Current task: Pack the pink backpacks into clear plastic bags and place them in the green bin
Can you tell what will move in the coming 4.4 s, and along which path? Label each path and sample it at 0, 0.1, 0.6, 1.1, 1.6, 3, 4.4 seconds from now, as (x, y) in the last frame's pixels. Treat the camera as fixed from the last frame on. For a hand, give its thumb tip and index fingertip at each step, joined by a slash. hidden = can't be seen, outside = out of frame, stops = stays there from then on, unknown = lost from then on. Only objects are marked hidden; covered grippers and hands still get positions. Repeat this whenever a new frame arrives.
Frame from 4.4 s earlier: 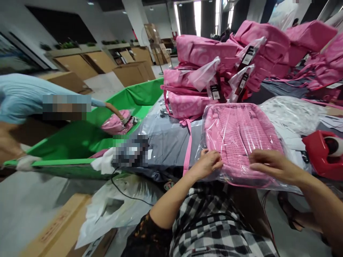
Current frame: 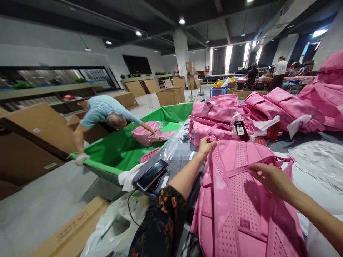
pink backpack with mesh straps: (247, 200) (244, 194) (240, 194) (244, 197) (245, 192) (240, 202) (241, 194)
right hand: (250, 169)/(246, 169) (229, 153)/(222, 146) (222, 200)/(215, 198) (281, 148)/(284, 154) (247, 143)/(255, 148) (242, 151)/(245, 153) (239, 188)/(235, 183)

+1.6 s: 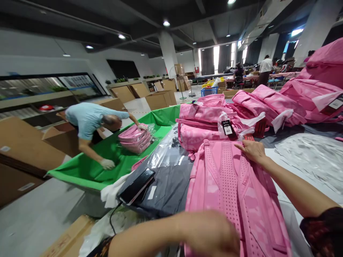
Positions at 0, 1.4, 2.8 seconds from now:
pink backpack with mesh straps: (233, 196) (232, 205) (231, 198)
left hand: (234, 224)/(232, 228) (241, 181)/(229, 164) (241, 245)/(234, 233)
right hand: (234, 144)/(243, 147) (232, 152)/(234, 153) (229, 191)/(226, 186)

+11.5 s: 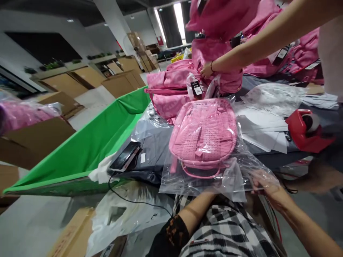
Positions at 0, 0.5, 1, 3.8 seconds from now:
pink backpack with mesh straps: (205, 133) (205, 133) (205, 133) (219, 125)
clear plastic bag: (209, 157) (205, 159) (204, 158) (224, 136)
right hand: (250, 172)/(249, 174) (253, 173)/(251, 176) (254, 189)/(251, 189) (245, 173)/(244, 169)

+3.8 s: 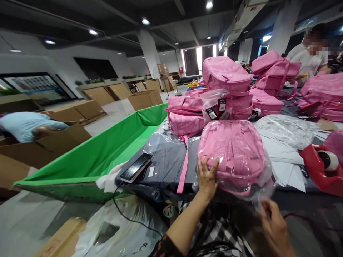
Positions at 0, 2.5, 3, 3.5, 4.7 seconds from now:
clear plastic bag: (236, 163) (239, 180) (236, 172) (238, 168) (236, 163)
left hand: (214, 176)/(220, 161) (181, 205)/(189, 200) (183, 176)/(183, 175) (234, 198)/(225, 184) (228, 176)/(223, 181)

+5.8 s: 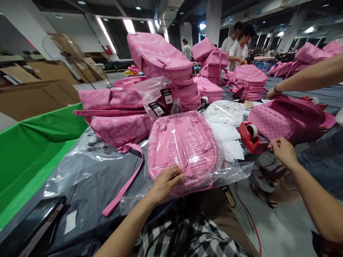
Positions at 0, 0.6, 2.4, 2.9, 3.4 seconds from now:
left hand: (184, 174)/(177, 183) (183, 174)/(177, 180) (162, 174)/(160, 179) (162, 174)/(161, 178) (164, 174)/(162, 177)
right hand: (264, 141)/(269, 144) (221, 182)/(233, 179) (260, 137)/(263, 141) (259, 147)/(259, 153) (187, 174)/(195, 173)

